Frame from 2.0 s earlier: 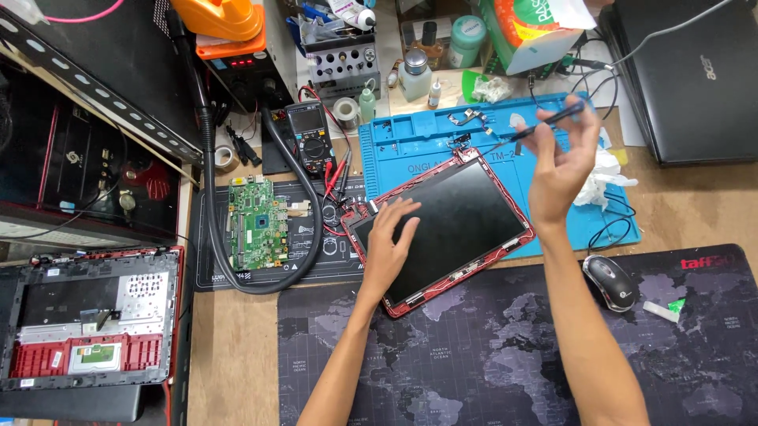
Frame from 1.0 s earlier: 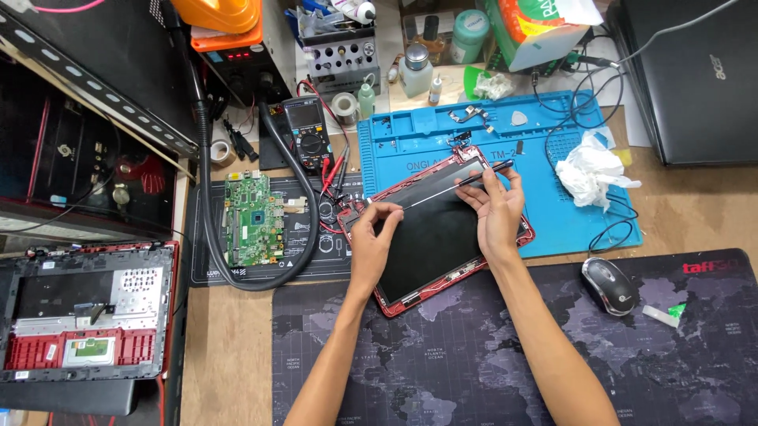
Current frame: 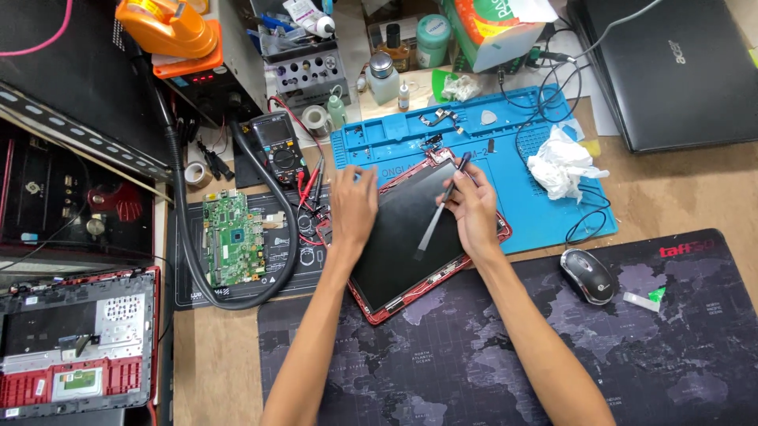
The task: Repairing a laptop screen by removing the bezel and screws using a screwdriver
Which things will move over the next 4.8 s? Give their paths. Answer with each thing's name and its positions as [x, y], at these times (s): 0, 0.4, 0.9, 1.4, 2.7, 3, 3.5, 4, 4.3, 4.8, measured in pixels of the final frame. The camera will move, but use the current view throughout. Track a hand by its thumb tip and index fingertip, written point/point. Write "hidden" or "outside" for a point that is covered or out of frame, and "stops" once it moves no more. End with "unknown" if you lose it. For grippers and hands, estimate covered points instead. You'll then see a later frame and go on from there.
dark-handled precision screwdriver: [447, 195] [449, 136] [439, 124] [455, 109] [369, 215] [364, 220] [371, 210] [365, 215] [363, 217] [357, 217]
small black hinge bracket: [434, 140] [434, 140] [431, 141] [449, 145] hidden hidden hidden hidden hidden hidden
left hand: [376, 179]/[377, 175] [395, 235]/[392, 210] [394, 234]/[392, 210] [388, 233]/[388, 215] [347, 229]/[351, 239] [343, 227]/[351, 238] [350, 230]/[357, 231] [346, 230]/[355, 228] [348, 232]/[353, 228] [344, 231]/[345, 221]
right hand: [457, 174]/[456, 164] [433, 150]/[437, 134] [442, 136]/[435, 120] [455, 125]/[447, 126] [355, 226]/[355, 226] [334, 239]/[341, 236] [350, 230]/[352, 221] [348, 232]/[346, 223] [344, 234]/[343, 225] [340, 229]/[341, 227]

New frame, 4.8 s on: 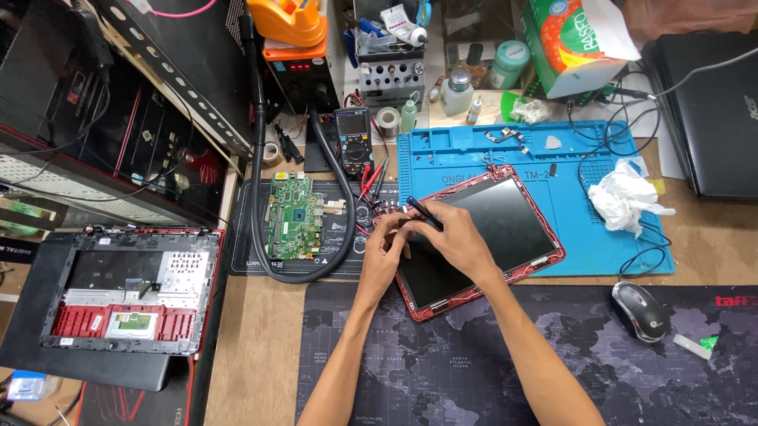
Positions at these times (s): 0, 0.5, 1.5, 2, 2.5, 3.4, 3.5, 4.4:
dark-handled precision screwdriver: [425, 214] [434, 213] [567, 148] [477, 146] [405, 184] [341, 185] [306, 205] [264, 249]
left hand: [408, 226]/[410, 217] [409, 230]/[401, 206] [367, 229]/[376, 218] [369, 233]/[372, 222] [388, 227]/[384, 219] [329, 239]/[333, 231] [300, 247]/[302, 242] [258, 273]/[225, 258]
right hand: [407, 222]/[408, 221] [416, 225]/[419, 209] [563, 154]/[562, 155] [469, 159]/[468, 142] [407, 182]/[419, 157] [344, 200]/[341, 175] [312, 217]/[302, 198] [256, 259]/[258, 256]

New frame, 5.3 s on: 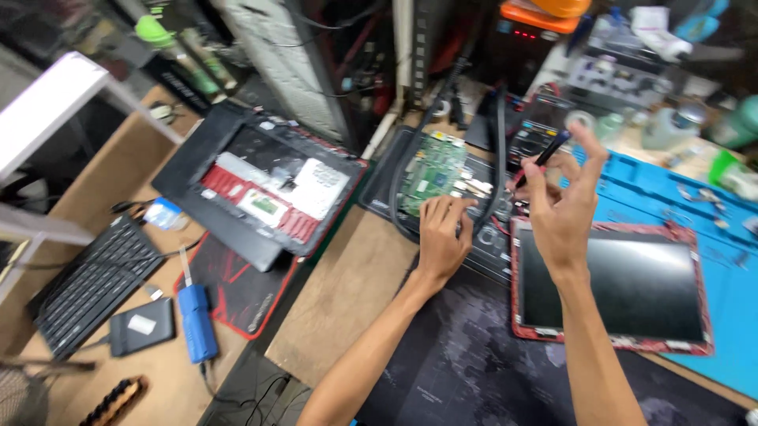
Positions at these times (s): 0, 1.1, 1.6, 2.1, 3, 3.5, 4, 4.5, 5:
dark-handled precision screwdriver: [541, 159] [583, 195] [578, 190] [579, 190] [580, 187] [585, 187] [585, 184] [604, 183] [696, 206]
left hand: [463, 212]/[477, 203] [529, 235]/[512, 216] [527, 235]/[512, 216] [523, 229]/[513, 217] [527, 228]/[523, 222] [527, 229]/[523, 223] [527, 228]/[523, 222] [527, 225]/[521, 217] [527, 219]/[519, 225]
right hand: [535, 166]/[574, 129] [586, 195]/[619, 173] [557, 189]/[603, 175] [563, 189]/[595, 179] [568, 189]/[592, 174] [576, 189]/[593, 176] [575, 189]/[597, 171] [597, 184]/[627, 163] [694, 202]/[728, 185]

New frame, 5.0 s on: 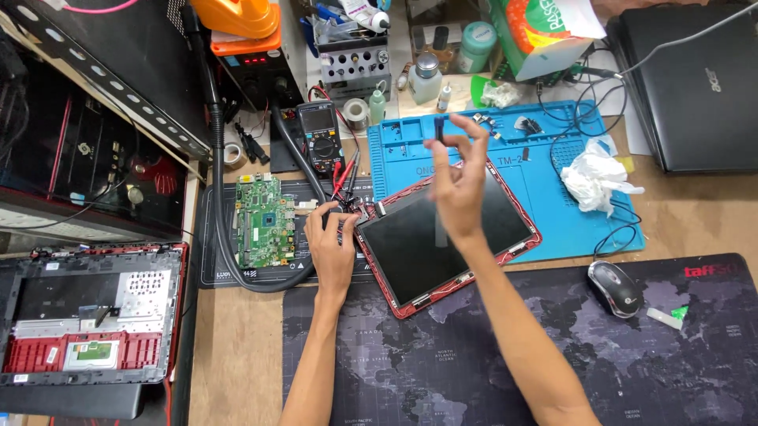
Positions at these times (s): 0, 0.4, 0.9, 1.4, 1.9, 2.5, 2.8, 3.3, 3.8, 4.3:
dark-handled precision screwdriver: [439, 148] [469, 185] stops
left hand: [353, 215]/[351, 223] [344, 215]/[345, 225] [370, 195]/[368, 198] [398, 152]/[400, 153] [389, 153]/[394, 157] [398, 153]/[397, 153] [389, 151]/[396, 150] [386, 164]/[398, 159] stops
right hand: [436, 146]/[448, 121] [469, 181]/[468, 166] stops

